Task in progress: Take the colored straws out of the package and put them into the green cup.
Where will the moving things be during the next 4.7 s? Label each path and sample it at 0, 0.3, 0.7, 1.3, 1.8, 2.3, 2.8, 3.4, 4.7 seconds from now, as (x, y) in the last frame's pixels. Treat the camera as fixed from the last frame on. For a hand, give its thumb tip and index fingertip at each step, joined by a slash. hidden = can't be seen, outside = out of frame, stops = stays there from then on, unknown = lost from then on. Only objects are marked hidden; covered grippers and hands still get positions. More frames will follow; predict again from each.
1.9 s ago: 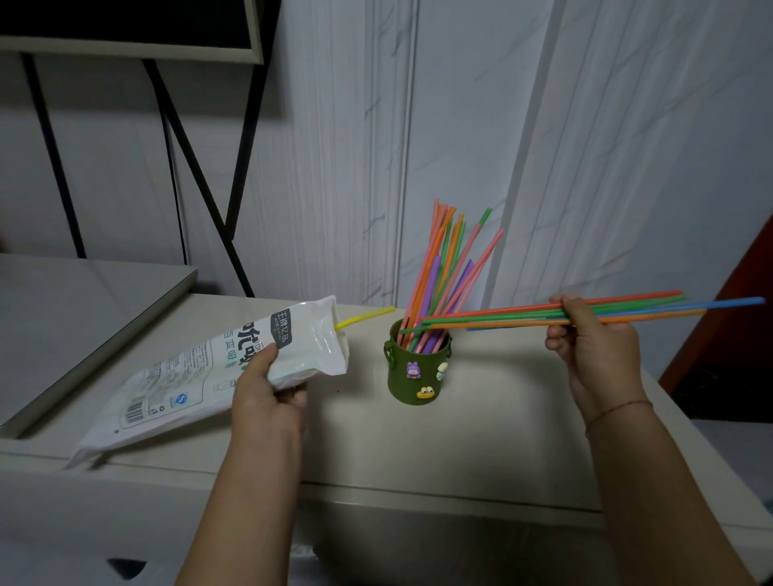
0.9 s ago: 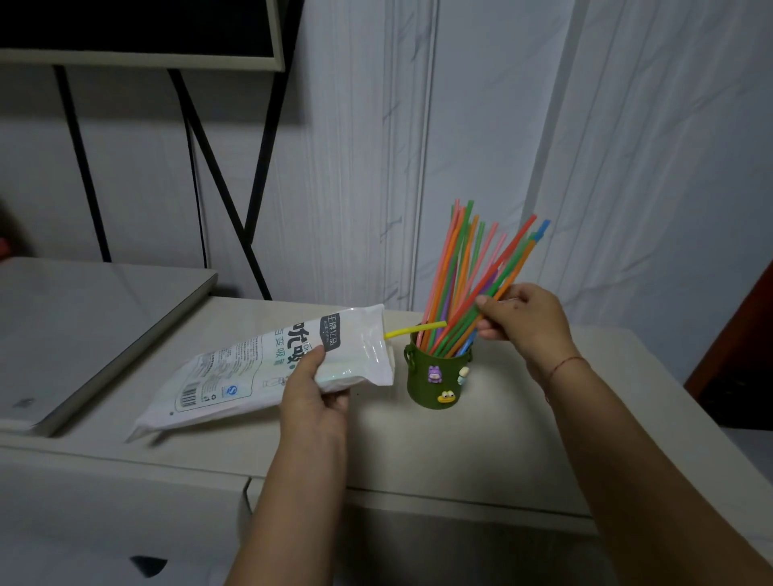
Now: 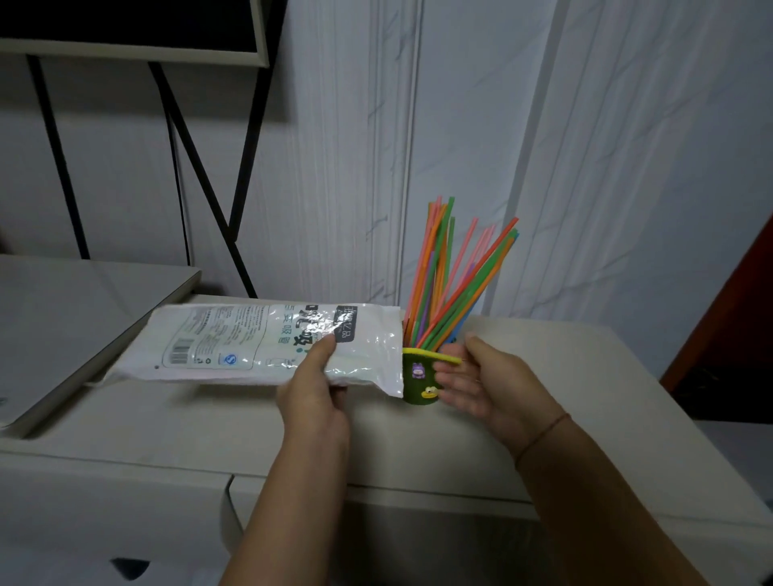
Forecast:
white plastic straw package: (263, 344) (289, 306) (289, 283) (286, 340) (300, 331) (295, 332) (269, 347) (262, 359) (233, 375)
bunch of yellow and green straws: hidden (442, 377) (444, 378) (430, 338) (439, 346) (437, 344) (419, 342) (424, 330) (533, 323)
left hand: (342, 337)/(319, 329) (372, 327)/(349, 310) (383, 328)/(358, 297) (351, 336)/(331, 324) (365, 335)/(345, 320) (364, 334)/(348, 322) (332, 332)/(313, 326) (324, 336)/(310, 332) (302, 346)/(287, 344)
right hand: (462, 335)/(439, 352) (448, 342)/(416, 344) (432, 344)/(410, 343) (448, 325)/(429, 332) (441, 330)/(426, 332) (420, 346)/(407, 331) (461, 336)/(454, 335) (451, 319)/(446, 320) (536, 307)/(534, 311)

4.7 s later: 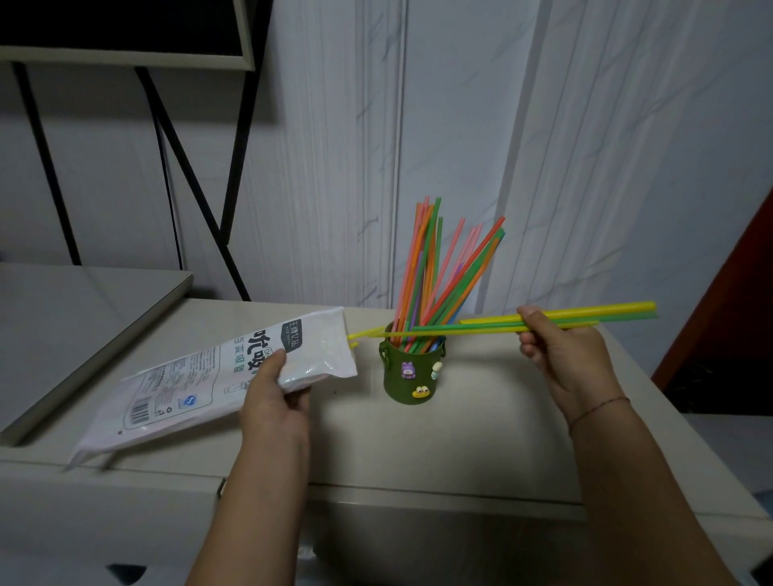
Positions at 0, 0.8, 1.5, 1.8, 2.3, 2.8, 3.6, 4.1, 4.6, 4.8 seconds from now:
white plastic straw package: (223, 378) (226, 375) (242, 368) (247, 367) (251, 345) (273, 293) (269, 313) (267, 342) (287, 344) (264, 347)
bunch of yellow and green straws: (519, 321) (506, 302) (448, 297) (443, 298) (453, 293) stops
bunch of green, orange and yellow straws: hidden hidden hidden hidden hidden hidden (432, 349) (418, 343) (425, 332) (425, 323)
left hand: (292, 349)/(277, 346) (296, 348)/(280, 349) (309, 346)/(288, 345) (315, 346)/(293, 344) (325, 338)/(303, 329) (361, 329)/(337, 305) (349, 333)/(323, 313) (331, 334)/(311, 323) (340, 338)/(322, 326) (318, 333)/(300, 326)
right hand: (523, 305)/(521, 309) (490, 291)/(487, 296) (443, 282)/(442, 291) (436, 307)/(440, 315) (462, 324)/(457, 331) (431, 347)/(405, 349) (444, 325)/(424, 334) (437, 334)/(434, 328) (434, 320)/(431, 317) (472, 311)/(469, 312)

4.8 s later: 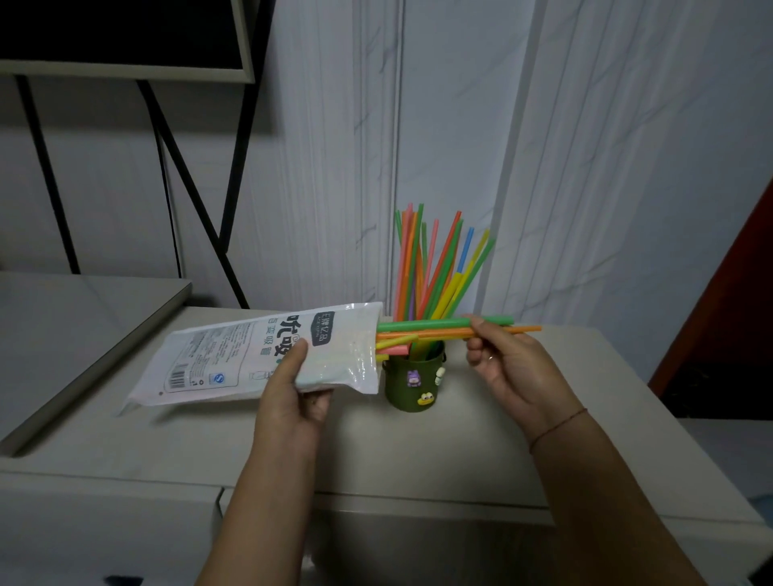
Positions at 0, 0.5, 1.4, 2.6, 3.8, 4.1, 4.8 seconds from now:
white plastic straw package: (263, 355) (287, 356) (286, 355) (265, 342) (266, 328) (255, 304) (259, 370)
bunch of green, orange and yellow straws: (423, 331) (436, 334) (477, 270) (459, 213) (472, 205) stops
left hand: (317, 341)/(299, 334) (339, 352)/(322, 345) (344, 349)/(326, 343) (324, 339)/(311, 332) (338, 328)/(326, 322) (341, 320)/(316, 307) (325, 360)/(308, 348)
right hand: (469, 318)/(466, 320) (428, 327)/(421, 322) (459, 308)/(454, 312) (449, 281)/(448, 288) (431, 336)/(416, 352) (414, 355)/(401, 354) (445, 343)/(436, 342)

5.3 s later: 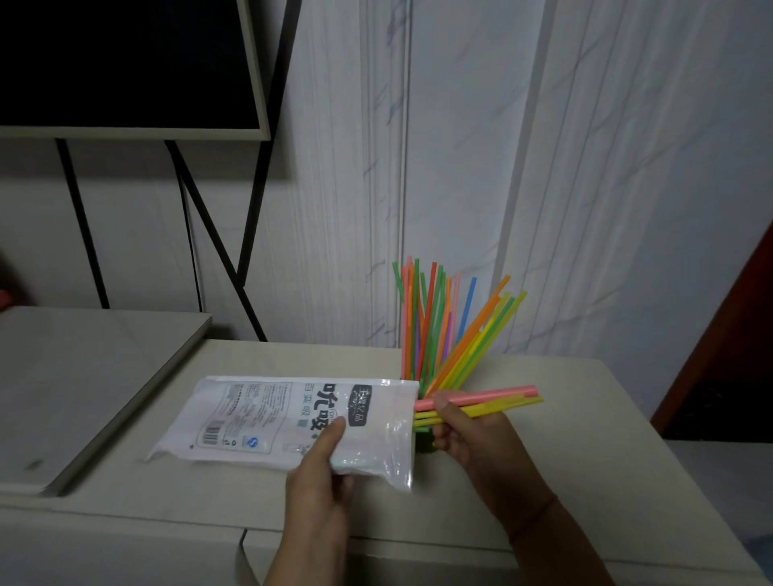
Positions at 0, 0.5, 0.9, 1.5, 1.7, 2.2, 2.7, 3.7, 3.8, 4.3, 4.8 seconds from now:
white plastic straw package: (294, 423) (233, 443) (241, 441) (277, 428) (282, 426) (277, 416) (274, 381) (279, 442) (291, 438) (284, 439) (272, 451)
bunch of pink and yellow straws: (444, 408) (496, 379) (499, 352) (458, 368) (461, 367) (446, 352) stops
bunch of red and green straws: hidden hidden hidden hidden hidden hidden hidden (419, 416) (431, 417) (465, 403) (522, 366)
bunch of green, blue, pink and yellow straws: hidden hidden hidden hidden hidden hidden hidden (396, 456) (409, 456) (413, 462) (403, 458)
left hand: (348, 420)/(333, 403) (297, 427)/(282, 418) (302, 424)/(288, 414) (335, 420)/(320, 409) (340, 418)/(324, 408) (345, 413)/(332, 400) (366, 411)/(345, 395) (326, 433)/(314, 421) (338, 432)/(326, 420) (340, 435)/(327, 423) (329, 439)/(315, 426)
right hand: (436, 399)/(427, 400) (495, 366)/(492, 375) (499, 337)/(496, 343) (448, 361)/(452, 364) (461, 352)/(462, 362) (460, 400)/(462, 419) (420, 418)/(395, 420) (462, 399)/(462, 408) (442, 405)/(435, 409) (448, 398)/(440, 402) (493, 364)/(489, 366)

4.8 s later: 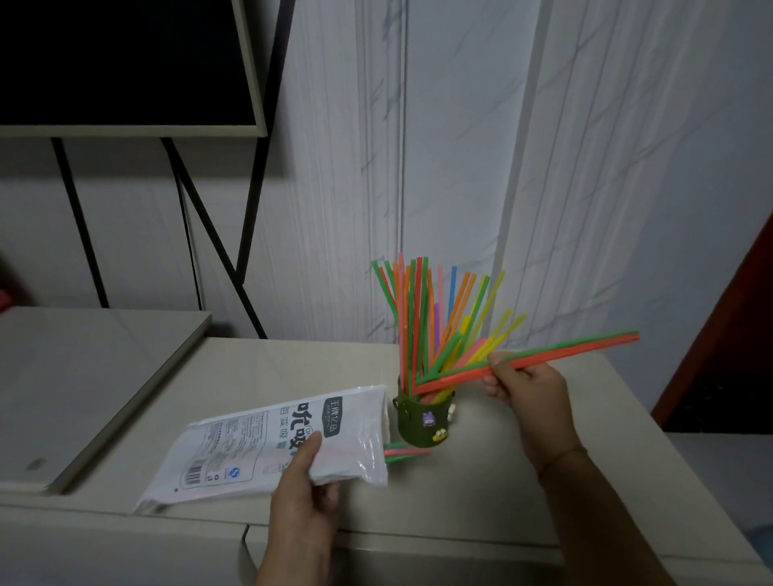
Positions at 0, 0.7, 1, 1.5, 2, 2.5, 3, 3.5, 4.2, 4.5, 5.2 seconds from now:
white plastic straw package: (273, 447) (285, 433) (287, 427) (284, 424) (263, 434) (268, 441) (266, 443) (292, 437) (261, 446) (243, 452) (268, 450)
bunch of red and green straws: (522, 360) (473, 361) (469, 365) stops
bunch of green, blue, pink and yellow straws: (403, 453) (414, 447) (417, 442) (413, 440) (416, 421) (432, 423) (452, 425) (452, 418) (491, 393) (529, 378) (474, 350)
bunch of pink and orange straws: hidden hidden hidden hidden hidden hidden hidden hidden (378, 413) (361, 414) (391, 422)
left hand: (330, 434)/(315, 422) (338, 424)/(325, 412) (341, 416)/(328, 405) (341, 411)/(330, 400) (324, 420)/(307, 410) (329, 429)/(314, 418) (321, 428)/(305, 418) (342, 430)/(329, 421) (308, 430)/(297, 423) (296, 432)/(283, 425) (317, 433)/(304, 423)
right hand: (493, 358)/(489, 360) (464, 358)/(463, 366) (459, 368)/(457, 372) (413, 425)/(405, 431) (459, 401)/(453, 405) (450, 408)/(442, 406) (463, 407)/(458, 413) (436, 409)/(427, 417) (489, 378)/(482, 382) (526, 362)/(521, 367) (460, 352)/(458, 366)

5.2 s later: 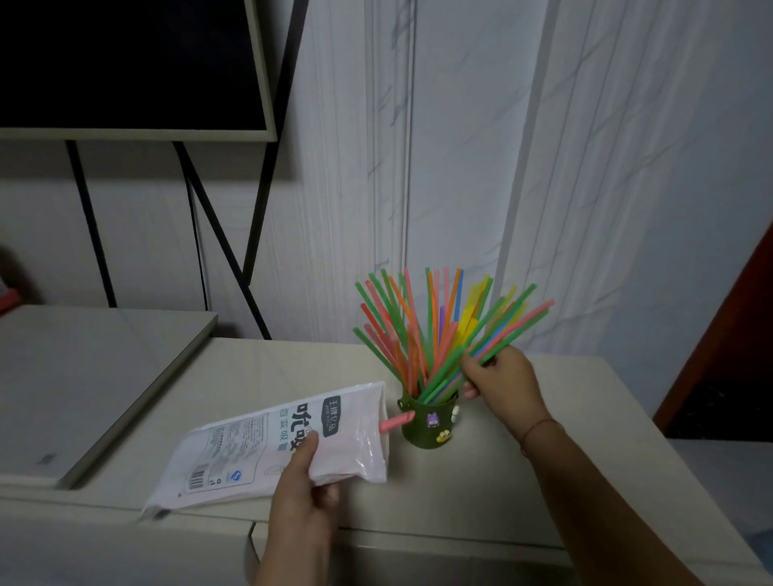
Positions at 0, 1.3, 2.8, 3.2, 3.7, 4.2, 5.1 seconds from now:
white plastic straw package: (275, 447) (278, 433) (262, 424) (275, 456) (273, 456) (262, 465) (270, 465)
bunch of green, blue, pink and yellow straws: (478, 352) (490, 374) stops
bunch of pink and orange straws: (396, 422) (430, 473) (420, 489) (414, 476) (425, 435) (493, 401) (475, 369)
left hand: (324, 432)/(311, 422) (346, 432)/(338, 422) (343, 442)/(320, 429) (339, 450)/(326, 436) (326, 449)/(313, 426) (313, 453)/(297, 432) (319, 455)/(300, 434)
right hand: (465, 354)/(462, 367) (447, 434)/(428, 444) (403, 454)/(388, 457) (408, 460)/(403, 456) (454, 416)/(445, 417) (496, 392)/(486, 388) (463, 368)/(459, 366)

